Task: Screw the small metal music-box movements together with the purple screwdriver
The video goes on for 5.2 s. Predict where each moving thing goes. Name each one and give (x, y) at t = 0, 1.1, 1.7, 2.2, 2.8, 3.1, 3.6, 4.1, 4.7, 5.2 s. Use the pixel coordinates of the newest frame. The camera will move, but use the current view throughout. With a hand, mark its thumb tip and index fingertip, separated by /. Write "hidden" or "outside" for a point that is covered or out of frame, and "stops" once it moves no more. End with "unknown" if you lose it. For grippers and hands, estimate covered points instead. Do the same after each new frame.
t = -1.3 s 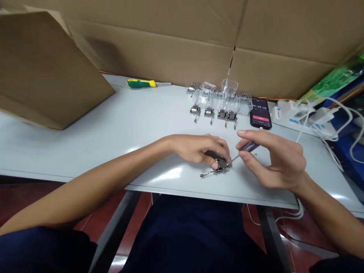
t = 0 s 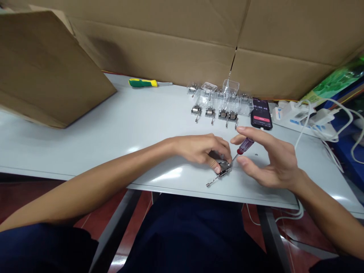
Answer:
purple screwdriver: (243, 149) (245, 150) (246, 151) (245, 146) (248, 147) (245, 149) (249, 144) (248, 144) (247, 144) (245, 141)
metal music-box movement: (224, 167) (227, 163) (225, 158) (226, 157) (225, 160) (224, 161) (225, 157) (227, 153) stops
left hand: (221, 173)/(232, 170) (231, 167)/(225, 163) (231, 164)/(230, 158) (231, 159)/(233, 157) (230, 164)/(230, 160) (227, 167)/(229, 165) (231, 164)/(235, 161) (228, 157)/(237, 154) (227, 157)/(234, 159) (227, 157)/(231, 159)
right hand: (238, 158)/(242, 132) (237, 155)/(244, 138) (243, 153)/(244, 144) (241, 150)/(244, 138) (243, 150)/(246, 135) (241, 157)/(240, 137) (245, 149)/(245, 131) (245, 149)/(246, 132) (248, 152)/(246, 129) (245, 149)/(245, 125)

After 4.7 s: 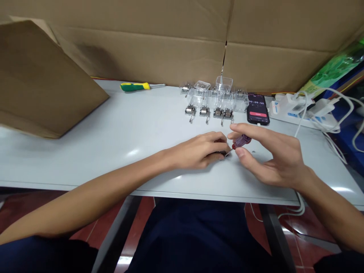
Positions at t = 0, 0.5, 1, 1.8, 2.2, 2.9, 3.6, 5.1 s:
purple screwdriver: (238, 144) (236, 141) (236, 139) (265, 126) (262, 127) (256, 137) (261, 137) (254, 141)
tiny metal screw: (254, 152) (254, 152) (254, 152) (254, 152) (254, 152) (238, 159) (233, 152) (234, 159)
left hand: (223, 156)/(229, 159) (222, 157)/(227, 158) (222, 157)/(231, 156) (222, 157)/(230, 156) (223, 157)/(231, 156) (229, 161)/(235, 154) (232, 155)/(236, 159) (225, 160)/(227, 146)
right hand: (241, 151)/(233, 129) (238, 149)/(233, 124) (238, 144)/(233, 127) (265, 128)/(264, 116) (263, 128)/(259, 119) (256, 141)/(256, 124) (262, 142)/(272, 124) (251, 151)/(253, 123)

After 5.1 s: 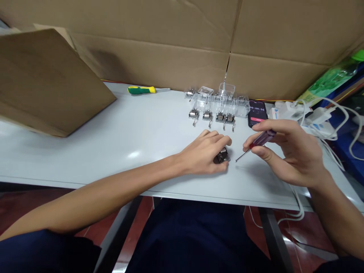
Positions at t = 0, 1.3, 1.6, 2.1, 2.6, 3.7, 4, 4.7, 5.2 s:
purple screwdriver: (257, 144) (245, 147) (243, 148) (242, 149) (242, 149) (243, 146) (242, 146) (244, 154) (242, 149)
tiny metal screw: (236, 161) (227, 163) (227, 163) hidden hidden hidden hidden hidden hidden
left hand: (227, 163)/(229, 149) (225, 167)/(237, 161) (224, 167)/(234, 164) (225, 168)/(232, 166) (226, 169)/(228, 167) (230, 171)/(234, 167) (229, 170)/(234, 165) (216, 168)/(232, 167) (221, 162)/(233, 159)
right hand: (253, 154)/(256, 128) (245, 158)/(244, 136) (242, 155)/(243, 134) (239, 156)/(243, 131) (236, 157)/(239, 132) (240, 150)/(242, 129) (236, 156)/(238, 129) (238, 159)/(239, 142) (243, 153)/(237, 136)

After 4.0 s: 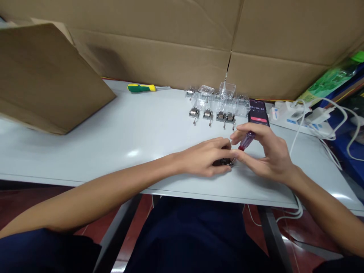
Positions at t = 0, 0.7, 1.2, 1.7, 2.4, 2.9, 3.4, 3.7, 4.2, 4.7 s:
purple screwdriver: (243, 145) (245, 152) (243, 147) (245, 144) (218, 132) (223, 138) (241, 129) (261, 129) (249, 139) (247, 140)
left hand: (230, 169)/(234, 164) (216, 167)/(232, 166) (222, 160)/(233, 158) (223, 163)/(229, 157) (225, 163)/(233, 152) (214, 136)/(217, 135) (234, 151)/(231, 129) (224, 169)/(234, 162) stops
right hand: (236, 155)/(239, 127) (239, 158)/(240, 141) (244, 152)/(239, 135) (239, 148)/(238, 131) (231, 146)/(226, 147) (237, 146)/(232, 146) (242, 140)/(239, 117) (257, 135)/(268, 108) (247, 146)/(254, 124) (246, 147)/(248, 128)

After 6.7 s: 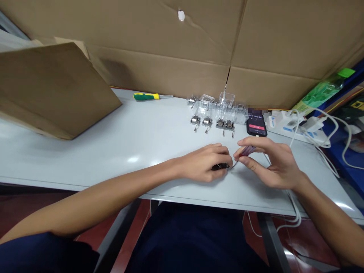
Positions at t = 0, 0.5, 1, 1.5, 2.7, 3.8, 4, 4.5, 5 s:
purple screwdriver: (243, 155) (241, 154) (240, 154) (240, 158) (241, 156) (251, 143) (251, 147) (244, 141) (240, 152)
metal music-box movement: (222, 166) (221, 166) (222, 166) (224, 166) (222, 166) (221, 163) (220, 164) (218, 151) (214, 146)
left hand: (225, 171)/(232, 170) (226, 171)/(234, 171) (226, 172)/(234, 172) (227, 171)/(231, 169) (226, 171)/(231, 168) (227, 169)/(231, 167) (223, 170)/(230, 165) (221, 157)/(222, 149) (216, 148)/(215, 146)
right hand: (245, 163)/(241, 144) (243, 162)/(240, 145) (243, 162)/(237, 144) (243, 164)/(237, 154) (250, 157)/(246, 151) (247, 147)/(252, 127) (243, 150)/(250, 130) (244, 147)/(244, 125) (241, 156)/(240, 157)

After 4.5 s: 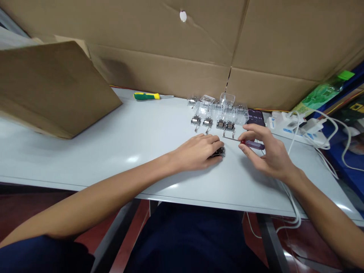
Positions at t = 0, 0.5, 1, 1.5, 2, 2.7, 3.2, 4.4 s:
purple screwdriver: (245, 143) (240, 154) (252, 135) (248, 125) (248, 125) (245, 139) (244, 143) (243, 141)
left hand: (220, 158)/(222, 150) (216, 149)/(215, 147) (221, 154)/(223, 153) (219, 155)/(221, 155) (219, 155)/(221, 155) (221, 144)/(222, 144) (219, 146)/(221, 149) (217, 158)/(224, 154)
right hand: (244, 149)/(244, 127) (241, 157)/(240, 159) (251, 135)/(253, 130) (253, 127)/(247, 125) (252, 127)/(246, 126) (249, 141)/(245, 138) (247, 147)/(242, 136) (242, 147)/(245, 124)

